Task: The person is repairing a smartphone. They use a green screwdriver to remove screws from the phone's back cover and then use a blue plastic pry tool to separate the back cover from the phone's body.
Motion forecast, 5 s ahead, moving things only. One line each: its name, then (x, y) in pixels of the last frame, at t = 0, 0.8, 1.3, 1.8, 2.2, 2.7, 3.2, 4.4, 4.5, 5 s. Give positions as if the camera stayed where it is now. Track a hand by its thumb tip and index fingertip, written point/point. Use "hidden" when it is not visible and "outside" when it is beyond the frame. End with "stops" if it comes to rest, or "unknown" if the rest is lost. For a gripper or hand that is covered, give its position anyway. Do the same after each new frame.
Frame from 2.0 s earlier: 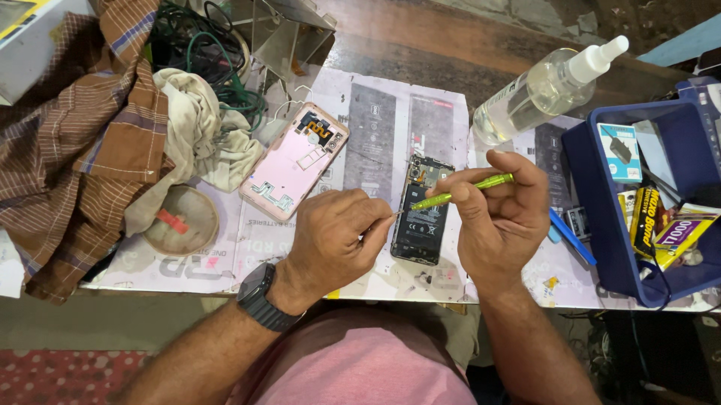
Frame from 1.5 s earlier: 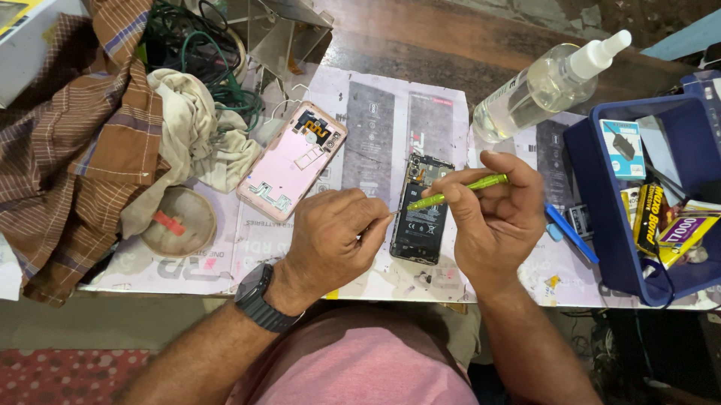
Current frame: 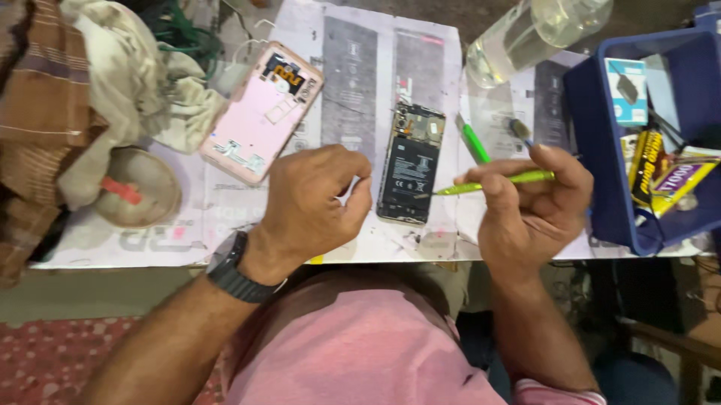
yellow-green precision screwdriver: (484, 186) (436, 211) (423, 201) (416, 200) (414, 200) (413, 200) (412, 200) (393, 200) stops
left hand: (366, 181)/(365, 177) (368, 248)/(360, 237) (365, 251)/(371, 216) stops
right hand: (494, 177)/(533, 157) (433, 207)/(464, 182) (418, 207)/(446, 176) (411, 208)/(435, 176) (409, 207)/(432, 175) (410, 205)/(433, 174) (409, 207)/(429, 176) (398, 205)/(401, 178) (393, 218)/(397, 186) (399, 211)/(399, 179)

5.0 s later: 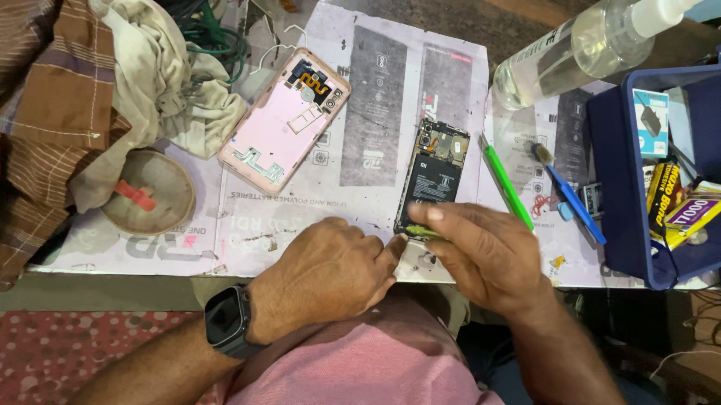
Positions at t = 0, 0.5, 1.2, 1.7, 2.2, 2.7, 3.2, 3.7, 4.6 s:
yellow-green precision screwdriver: (428, 233) (426, 227) (427, 226) (436, 218) (309, 120) (294, 119) (433, 147) (429, 161) (429, 170)
left hand: (390, 274)/(395, 239) (392, 272)/(395, 240) (390, 272)/(393, 236) (380, 267)/(375, 247) (376, 278)/(359, 274) (377, 272)/(362, 270) (344, 197)/(328, 177) (356, 195)/(344, 184) (348, 193)/(343, 196)
right hand: (429, 243)/(436, 215) (432, 239)/(432, 209) (423, 231)/(433, 202) (439, 219)/(451, 187) (315, 121)/(310, 70) (303, 118)/(300, 65) (459, 136)/(480, 89) (451, 153)/(471, 109) (448, 166)/(470, 123)

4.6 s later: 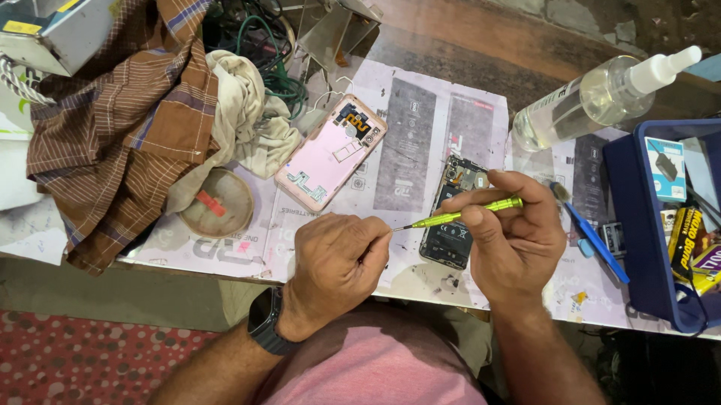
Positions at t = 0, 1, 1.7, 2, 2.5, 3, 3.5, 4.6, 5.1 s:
yellow-green precision screwdriver: (457, 216) (456, 220) (460, 227) (456, 225) (456, 224) (456, 226) (453, 231) (500, 249) (525, 277)
left hand: (388, 231)/(384, 233) (387, 230)/(382, 233) (384, 229)/(383, 229) (386, 230)/(383, 231) (384, 229)/(383, 232) (384, 230)/(383, 233) (385, 230)/(381, 235) (416, 281)/(423, 240) (422, 282)/(437, 250)
right hand: (474, 213)/(493, 179) (467, 217)/(490, 183) (472, 225)/(503, 191) (467, 223)/(496, 188) (465, 223)/(493, 188) (464, 226)/(493, 192) (459, 230)/(490, 200) (509, 246)/(543, 220) (533, 276)/(571, 254)

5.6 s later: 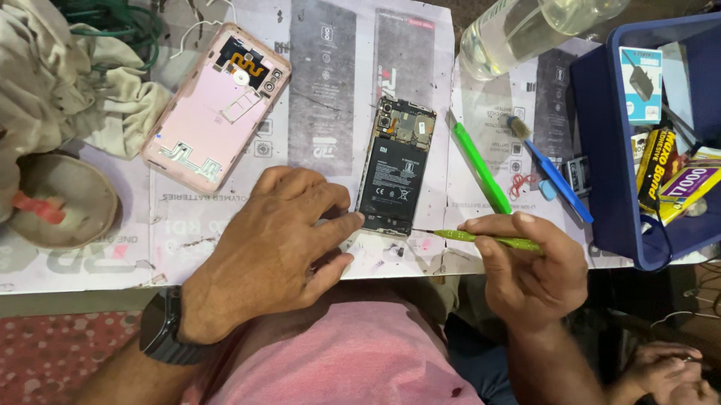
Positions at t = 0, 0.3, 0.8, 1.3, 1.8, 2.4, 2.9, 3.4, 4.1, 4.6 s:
yellow-green precision screwdriver: (478, 237) (475, 237) (495, 226) (495, 218) (461, 236) (426, 241) (426, 243) (426, 240) (405, 239) (402, 242)
left hand: (346, 260)/(354, 226) (345, 262)/(353, 226) (348, 253)/(356, 220) (346, 247)/(354, 211) (342, 252)/(350, 219) (337, 258)/(338, 227) (338, 258)/(337, 229) (336, 258)/(337, 230) (333, 264)/(349, 227) (333, 266)/(349, 226)
right hand: (486, 235)/(525, 214) (480, 236)/(523, 217) (508, 226)/(548, 199) (515, 214)/(546, 186) (468, 237)/(504, 210) (426, 242)/(454, 216) (421, 248)/(451, 220) (420, 243)/(447, 217) (400, 250)/(417, 217) (412, 246)/(413, 223)

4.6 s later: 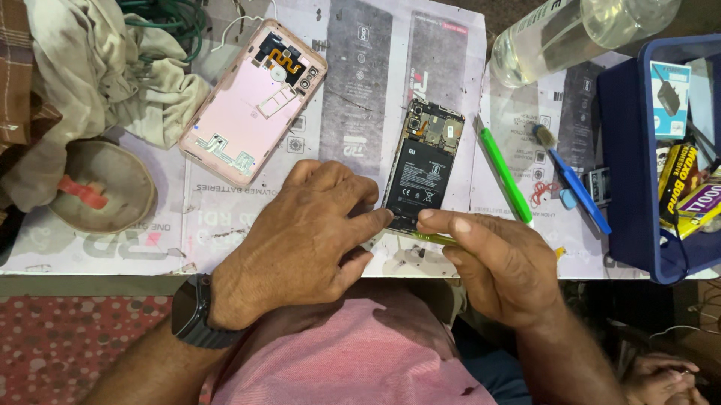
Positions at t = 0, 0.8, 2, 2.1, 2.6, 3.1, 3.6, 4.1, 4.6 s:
yellow-green precision screwdriver: (442, 240) (433, 237) (431, 236) (431, 236) (433, 236) (432, 235) (434, 239) (435, 243) (474, 184)
right hand: (448, 244)/(459, 222) (437, 247)/(454, 225) (442, 242)/(453, 220) (438, 244)/(450, 221) (430, 246)/(446, 227) (435, 247)/(448, 223) (429, 245)/(448, 234) (428, 249)/(448, 233) (471, 179)/(502, 136)

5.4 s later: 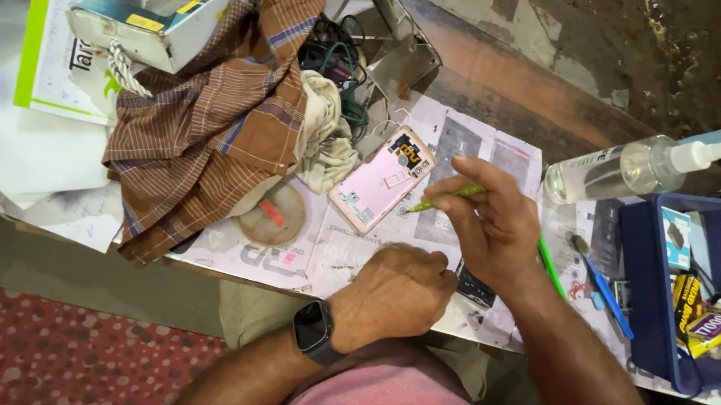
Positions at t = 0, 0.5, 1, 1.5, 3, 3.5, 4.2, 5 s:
yellow-green precision screwdriver: (445, 198) (394, 171) (386, 171) (383, 170) (508, 246) (515, 253) (513, 258) (553, 306)
left hand: (439, 294)/(432, 292) (436, 292)/(437, 285) (434, 293)/(436, 287) (434, 291)/(436, 284) (453, 262)/(456, 250) (450, 259)/(450, 253) (450, 260)/(447, 256) (443, 285)/(447, 259)
right hand: (445, 200)/(463, 161) (392, 171)/(402, 135) (386, 171)/(394, 132) (381, 170)/(391, 132) (531, 240)/(543, 213) (528, 251)/(552, 223) (518, 258)/(547, 230) (560, 307)/(596, 293)

